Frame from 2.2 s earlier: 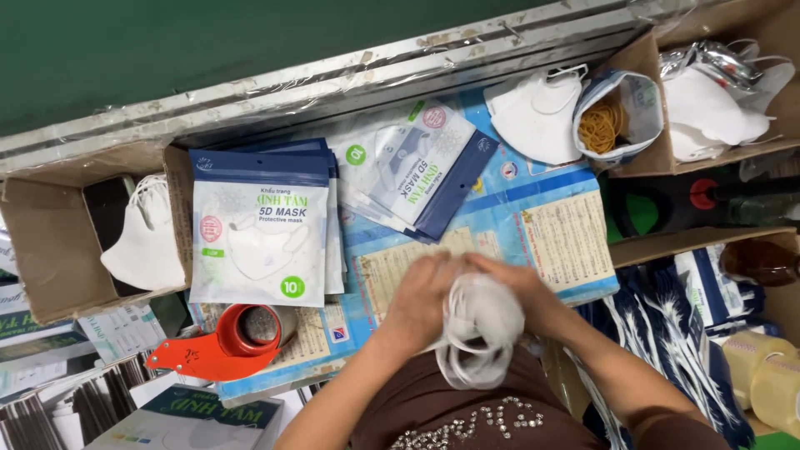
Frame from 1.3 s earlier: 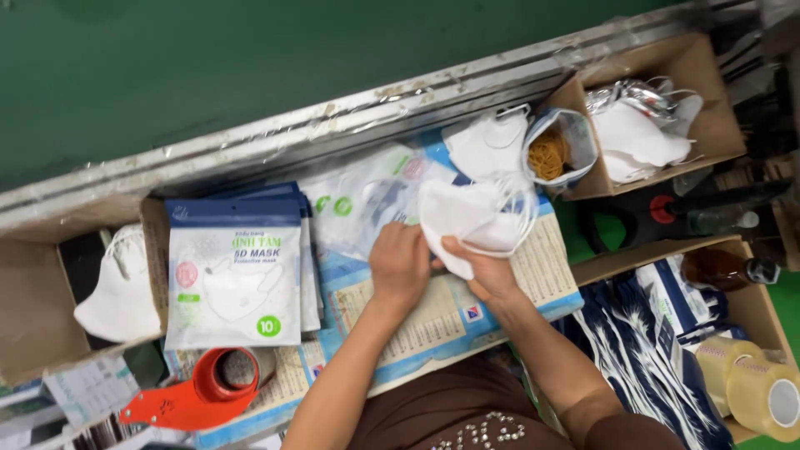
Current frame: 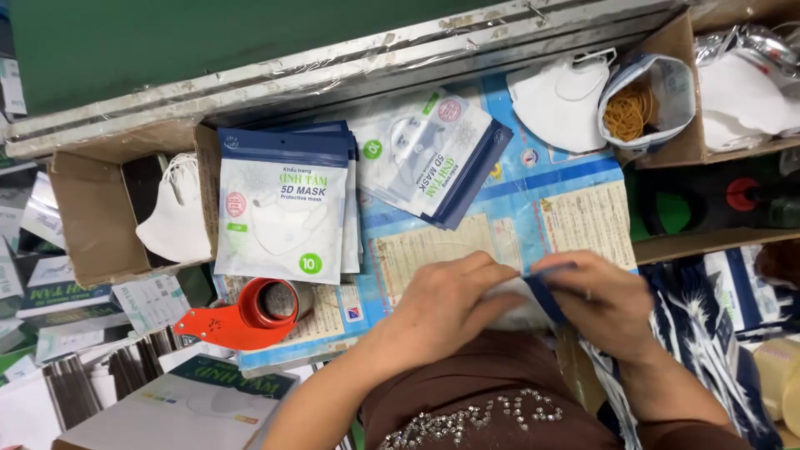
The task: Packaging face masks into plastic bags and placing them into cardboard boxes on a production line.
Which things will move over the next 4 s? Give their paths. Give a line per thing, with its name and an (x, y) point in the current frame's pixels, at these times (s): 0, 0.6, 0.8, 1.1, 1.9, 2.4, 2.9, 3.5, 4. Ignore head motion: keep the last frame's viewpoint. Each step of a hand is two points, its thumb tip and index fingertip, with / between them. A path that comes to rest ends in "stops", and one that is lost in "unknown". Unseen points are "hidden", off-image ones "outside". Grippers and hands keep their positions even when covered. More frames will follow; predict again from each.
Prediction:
blue and white mask pouch: (522, 300) (522, 317) (517, 303) (476, 298) (267, 195) (269, 177) (510, 342) (299, 322) outside
bunch of filled mask pouches: (282, 205) (282, 205) (282, 205) (282, 205) (300, 193) (289, 173) (499, 307) (333, 290) outside
left hand: (519, 311)/(519, 279) (530, 325)/(524, 309) (512, 293)/(493, 299) (456, 275)/(443, 253) (248, 198)/(251, 189) (252, 191)/(244, 182) (435, 333)/(386, 255) (298, 326)/(316, 284) outside
right hand: (546, 296)/(542, 277) (538, 322)/(535, 304) (537, 320)/(537, 311) (533, 297)/(528, 289) (318, 232)/(329, 197) (277, 204)/(296, 140) (527, 231)/(496, 224) (428, 264)/(406, 237) (399, 273)/(390, 262)

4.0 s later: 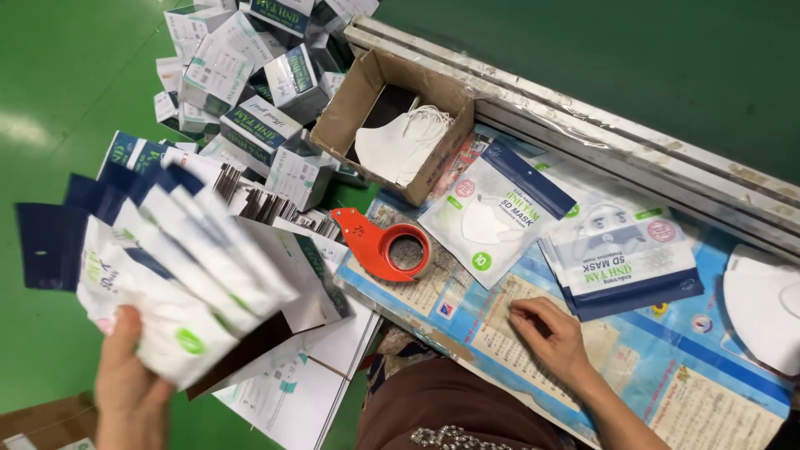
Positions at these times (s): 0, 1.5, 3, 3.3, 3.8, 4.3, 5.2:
stack of white face masks: hidden outside outside outside outside outside (577, 350)
right hand: (514, 322)/(512, 308) (540, 321)/(542, 308) outside outside (791, 152)/outside outside (566, 375)/(600, 341)

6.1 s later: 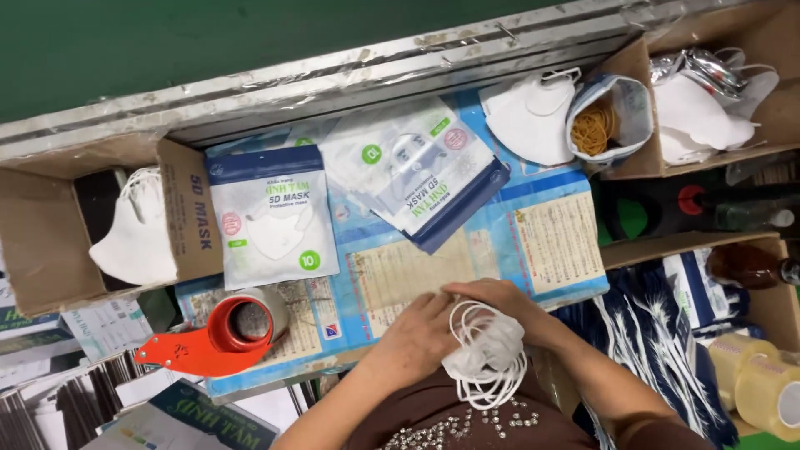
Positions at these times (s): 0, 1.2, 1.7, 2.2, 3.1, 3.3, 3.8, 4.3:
stack of white face masks: (485, 347) (520, 210) (516, 246) hidden hidden hidden hidden hidden
blue and white mask pouch: (438, 179) (433, 173) (429, 211) (451, 301) (448, 299) (447, 295) (352, 241) (257, 207)
left hand: (453, 340)/(469, 323) (452, 221)/(452, 215) (473, 268)/(465, 260) (498, 328)/(489, 305) (446, 289)/(437, 287) (429, 275)/(417, 273) (325, 233)/(289, 207) (349, 215)/(322, 172)
right hand: (467, 315)/(452, 274) (484, 230)/(485, 202) (486, 268)/(475, 248) (479, 293)/(468, 284) (469, 302)/(475, 299) (484, 310)/(489, 312) (506, 271)/(495, 276) (483, 240)/(482, 227)

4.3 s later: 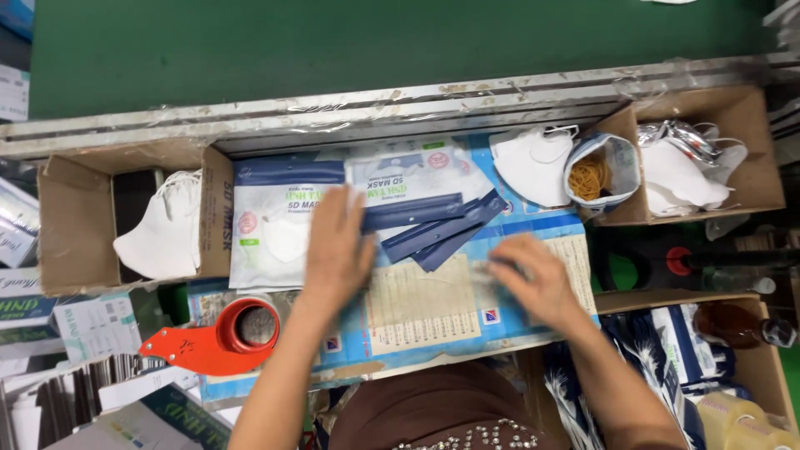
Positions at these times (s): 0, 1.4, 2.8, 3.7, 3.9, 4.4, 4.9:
stack of white face masks: hidden outside outside outside outside (502, 58) (433, 288)
left hand: (371, 236)/(354, 194) (453, 256)/(437, 221) (452, 255)/(425, 211) (442, 246)/(425, 210) (442, 245)/(425, 209) (442, 249)/(416, 209) (428, 311)/(416, 286)
right hand: (489, 269)/(489, 258) (464, 67)/(505, 21) (466, 66)/(503, 23) (459, 44)/outside (527, 0)/outside (517, 94)/(518, 68) (475, 343)/(467, 262)

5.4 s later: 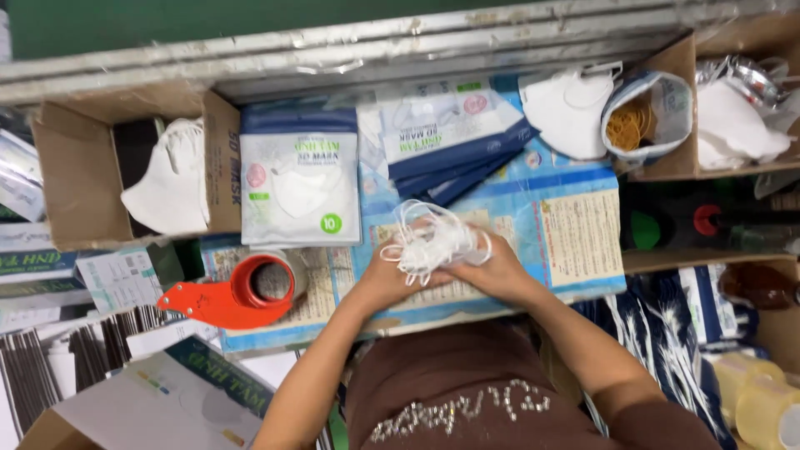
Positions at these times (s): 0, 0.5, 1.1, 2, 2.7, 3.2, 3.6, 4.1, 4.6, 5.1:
stack of white face masks: (438, 241) (440, 254) (455, 286) (494, 266) (536, 205) (532, 188) (551, 219) (521, 271) hidden hidden
blue and white mask pouch: (444, 131) (444, 131) (444, 131) (444, 131) (439, 137) (441, 155) (455, 196) (473, 252) (492, 286) (489, 285)
left hand: (443, 280)/(435, 235) (436, 286)/(440, 257) (454, 298)/(456, 272) (446, 247)/(461, 220) (439, 166)/(438, 164) (470, 182)/(466, 180) (507, 242)/(499, 230) (521, 283)/(513, 265) (508, 269)/(501, 246) (512, 273)/(509, 262)
right hand: (454, 279)/(451, 237) (464, 280)/(464, 239) (461, 289)/(456, 257) (482, 261)/(475, 220) (500, 220)/(494, 199) (494, 210)/(494, 187) (510, 245)/(510, 225) (517, 268)/(511, 242) (503, 275)/(497, 262) (511, 275)/(513, 270)

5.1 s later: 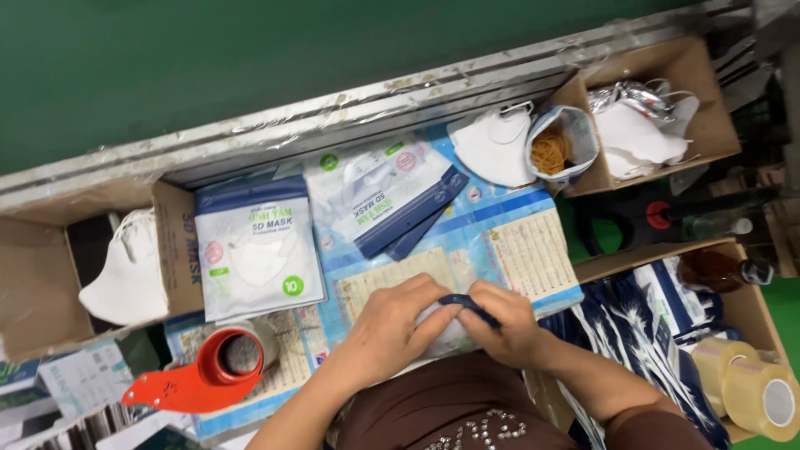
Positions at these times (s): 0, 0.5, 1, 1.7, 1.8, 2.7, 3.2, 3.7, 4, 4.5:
blue and white mask pouch: (448, 325) (433, 311) (276, 250) (252, 250) stops
stack of white face masks: hidden hidden hidden outside outside outside outside outside (416, 8) (409, 294)
left hand: (453, 313)/(450, 303) (405, 277)/(399, 275) (274, 259)/(243, 247) (404, 270)/(369, 222) (413, 268)/(373, 218) (416, 262)/(376, 215) (414, 262)/(373, 214) (409, 258)/(374, 217) (405, 262)/(367, 221) (407, 312)/(398, 279)
right hand: (462, 313)/(463, 308) (489, 311)/(487, 311) (472, 291)/(465, 285) (398, 82)/(406, 35) (392, 54)/outside (403, 49)/outside (382, 55)/outside outside (455, 37)/outside (438, 322)/(432, 253)

